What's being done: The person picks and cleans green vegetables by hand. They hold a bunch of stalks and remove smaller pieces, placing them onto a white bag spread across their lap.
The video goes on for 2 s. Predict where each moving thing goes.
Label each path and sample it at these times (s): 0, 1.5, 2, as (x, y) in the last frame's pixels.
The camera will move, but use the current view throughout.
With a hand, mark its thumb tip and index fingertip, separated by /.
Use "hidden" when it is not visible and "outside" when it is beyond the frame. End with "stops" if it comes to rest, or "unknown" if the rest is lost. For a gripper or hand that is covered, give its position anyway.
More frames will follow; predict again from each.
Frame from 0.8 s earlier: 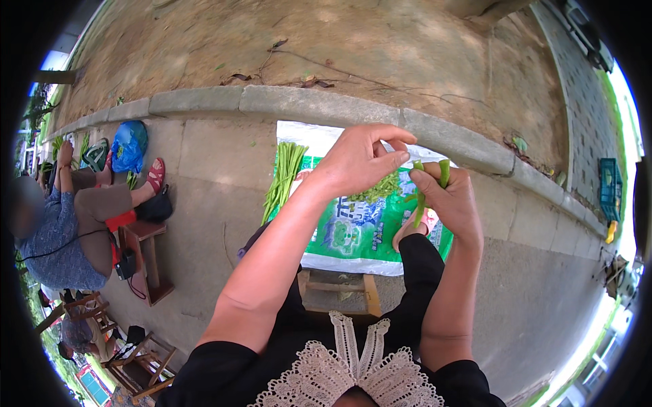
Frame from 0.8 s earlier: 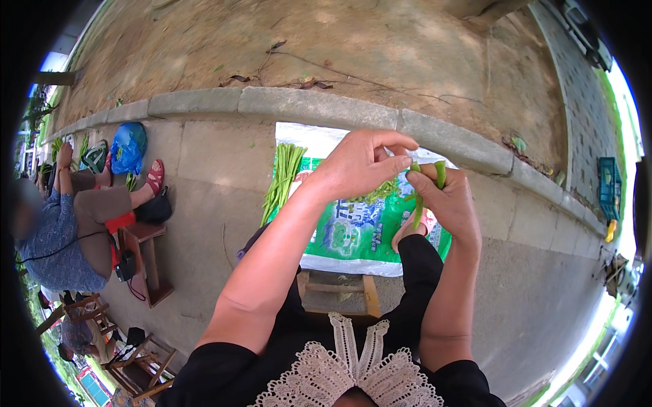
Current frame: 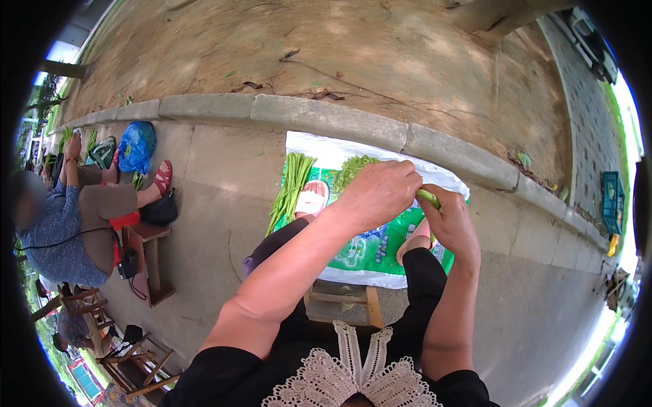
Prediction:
left hand: (408, 192)/(412, 185) (412, 179)/(416, 173) (415, 177)/(417, 172)

